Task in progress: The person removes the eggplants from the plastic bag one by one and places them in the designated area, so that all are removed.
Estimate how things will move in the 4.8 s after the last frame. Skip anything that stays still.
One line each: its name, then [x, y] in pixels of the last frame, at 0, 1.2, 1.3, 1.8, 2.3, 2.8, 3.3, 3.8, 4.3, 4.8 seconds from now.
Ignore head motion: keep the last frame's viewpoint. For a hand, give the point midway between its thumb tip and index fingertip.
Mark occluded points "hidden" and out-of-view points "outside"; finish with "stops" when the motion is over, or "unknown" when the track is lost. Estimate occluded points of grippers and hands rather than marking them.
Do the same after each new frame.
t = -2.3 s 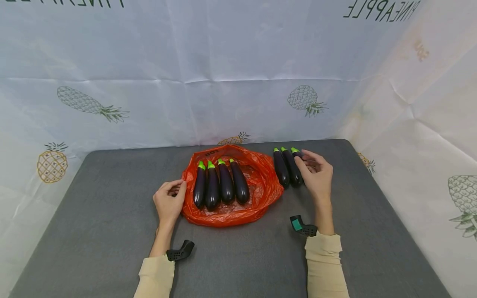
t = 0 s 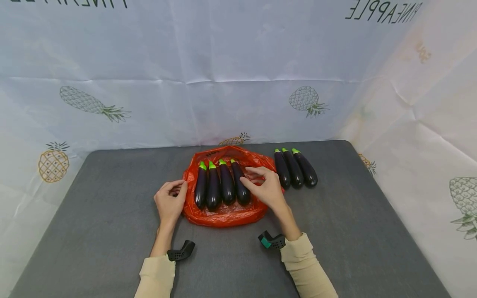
dark purple eggplant with green stem: [241, 182] [241, 182] [241, 182] [240, 182] [240, 182] [241, 182] [242, 179] [245, 173] [251, 169] [266, 162]
right hand: [243, 175] [240, 182] [239, 182] [239, 182] [239, 182] [241, 182] [242, 178] [246, 174] [253, 170] [270, 164]

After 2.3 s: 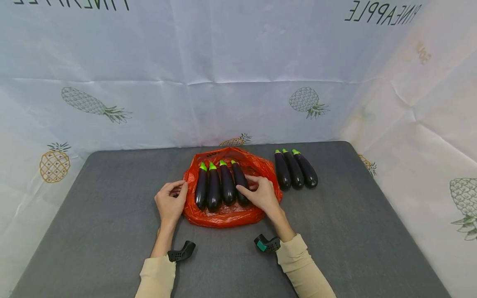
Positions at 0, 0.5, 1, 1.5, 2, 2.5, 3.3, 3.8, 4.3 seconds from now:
dark purple eggplant with green stem: [241, 183] [241, 182] [242, 180] [245, 174] [251, 170] [266, 162] [290, 157] [307, 157] [317, 158]
right hand: [239, 183] [241, 182] [242, 179] [247, 175] [253, 170] [270, 164] [296, 160] [313, 160] [324, 162]

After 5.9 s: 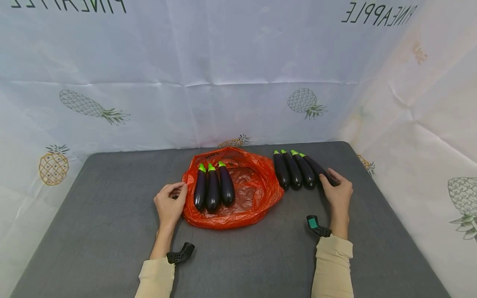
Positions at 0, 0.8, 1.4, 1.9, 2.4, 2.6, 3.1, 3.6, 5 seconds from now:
right hand: [328, 173] [329, 175] [328, 174] [327, 173] [329, 170] [329, 169] [315, 159] [298, 156] [246, 170]

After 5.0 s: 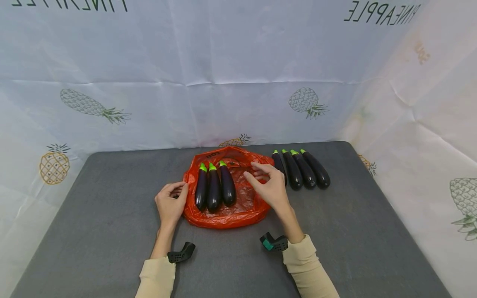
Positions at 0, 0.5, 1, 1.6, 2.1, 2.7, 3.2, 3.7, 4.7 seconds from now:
right hand: [247, 170] [233, 180] [229, 184] [226, 187] [227, 188] [228, 187] [231, 185] [229, 184] [237, 194]

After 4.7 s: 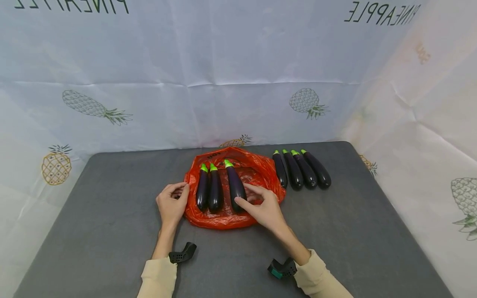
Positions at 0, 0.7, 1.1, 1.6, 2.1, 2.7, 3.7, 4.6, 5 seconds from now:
dark purple eggplant with green stem: [236, 186] [254, 194] [272, 201] [292, 211] [299, 217] [297, 218] [297, 216] stops
right hand: [238, 194] [260, 205] [278, 213] [298, 223] [305, 227] [303, 226] [303, 223] stops

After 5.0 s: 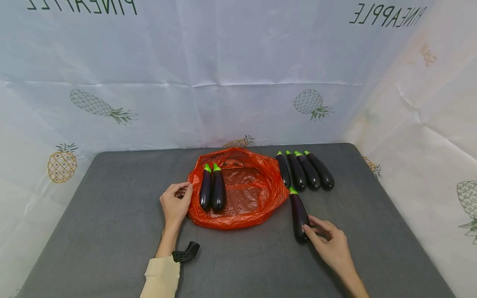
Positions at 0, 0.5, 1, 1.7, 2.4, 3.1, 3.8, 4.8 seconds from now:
right hand: [307, 224] [311, 220] [300, 207] [278, 197] [252, 187] [221, 183] [218, 187] [219, 190]

